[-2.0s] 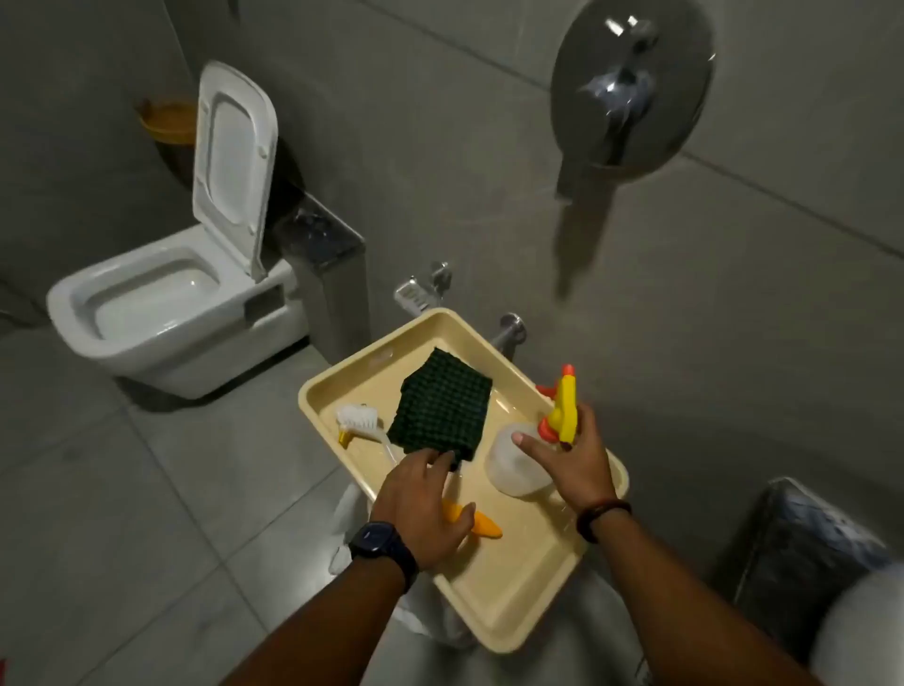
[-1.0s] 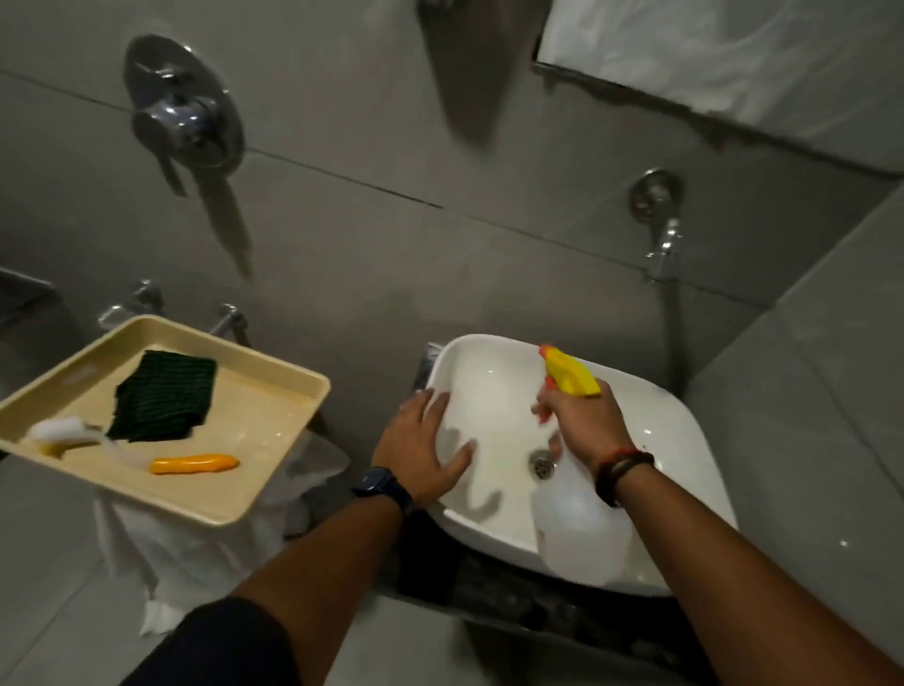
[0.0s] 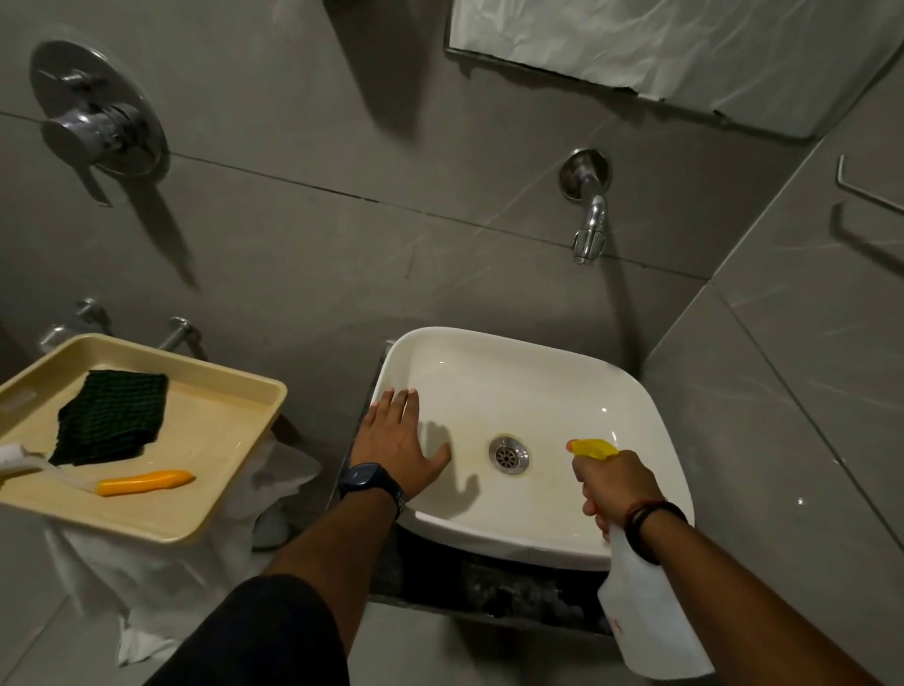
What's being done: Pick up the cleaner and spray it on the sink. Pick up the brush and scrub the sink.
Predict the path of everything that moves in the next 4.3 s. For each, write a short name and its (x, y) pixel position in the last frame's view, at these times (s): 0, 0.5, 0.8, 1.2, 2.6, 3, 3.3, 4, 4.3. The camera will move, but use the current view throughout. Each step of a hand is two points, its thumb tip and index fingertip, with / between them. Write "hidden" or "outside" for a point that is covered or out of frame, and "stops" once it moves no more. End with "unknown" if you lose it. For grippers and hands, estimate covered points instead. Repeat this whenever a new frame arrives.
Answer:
spray bottle with yellow trigger head: (638, 577) (352, 394) (205, 398) (170, 400) (179, 405) stops
white scrub brush with orange handle: (85, 482) (85, 482) (85, 482) (85, 482) (474, 410) (554, 481) (575, 432) (531, 469) (598, 448)
left hand: (447, 440)/(410, 385) (269, 430)/(238, 403) (89, 457)/(50, 438) (71, 468)/(48, 449) (375, 380)/(338, 341) (460, 434)/(415, 382) (437, 420)/(392, 374) (436, 420)/(398, 378) (437, 422)/(402, 379)
right hand: (581, 462)/(568, 458) (313, 311)/(293, 314) (172, 342)/(164, 324) (120, 359)/(155, 330) (484, 422)/(520, 455) (565, 483)/(592, 507) (581, 428)/(603, 447) (546, 466)/(576, 486) (605, 447)/(637, 470)

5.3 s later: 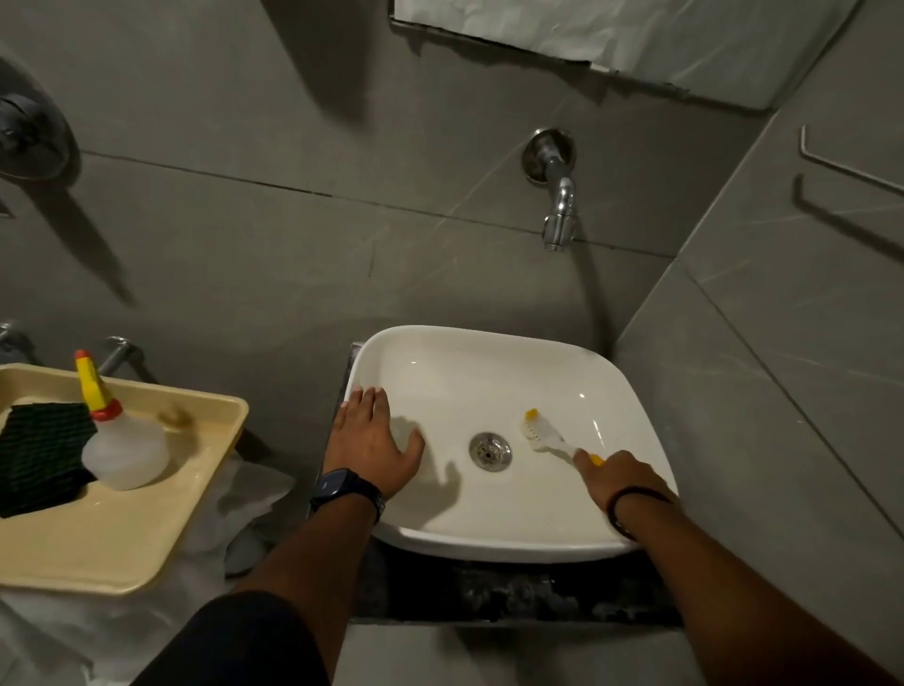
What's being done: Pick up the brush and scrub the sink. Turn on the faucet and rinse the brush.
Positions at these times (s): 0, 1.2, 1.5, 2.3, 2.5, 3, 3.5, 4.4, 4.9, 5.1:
white scrub brush with orange handle: (572, 450) (574, 471) (598, 475) (648, 351) (608, 343) (603, 358) (620, 367) stops
left hand: (414, 428)/(376, 387) (416, 429)/(377, 390) (415, 430)/(377, 390) (537, 207)/(529, 215) (531, 216)/(553, 232) (560, 199)/(563, 220) (591, 212)/(574, 226) (588, 216)/(574, 221) stops
right hand: (576, 449)/(609, 469) (582, 467)/(616, 488) (601, 467)/(636, 479) (657, 347)/(675, 409) (617, 342)/(631, 394) (615, 354)/(628, 407) (633, 367)/(670, 431) (633, 353)/(669, 412) (622, 363)/(659, 410) (622, 370)/(659, 416)

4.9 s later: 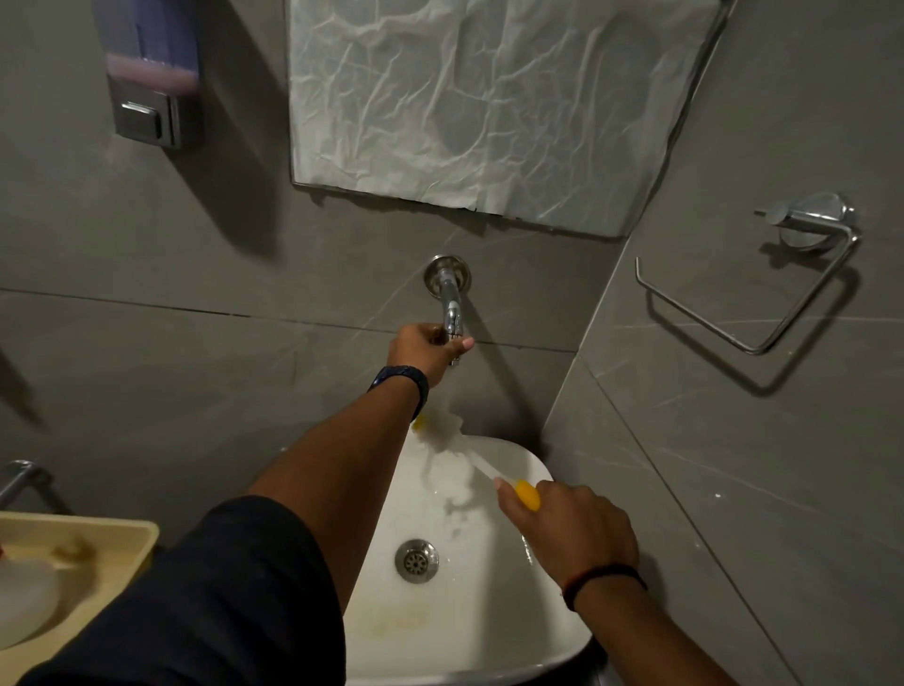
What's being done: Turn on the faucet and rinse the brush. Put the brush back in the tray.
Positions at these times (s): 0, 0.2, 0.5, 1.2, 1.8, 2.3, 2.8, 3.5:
white scrub brush with orange handle: (497, 475) (502, 478) (510, 482) (508, 474) (512, 471) (427, 485) outside outside
left hand: (473, 338)/(460, 338) (475, 338)/(461, 338) (476, 339)/(439, 313) (468, 341)/(456, 285) (467, 341)/(455, 287) (381, 392)/(349, 350) outside outside
right hand: (502, 476)/(542, 520) (505, 482)/(546, 525) (511, 479)/(547, 535) (513, 477)/(553, 517) (521, 479)/(563, 517) (426, 490)/(449, 540) outside outside

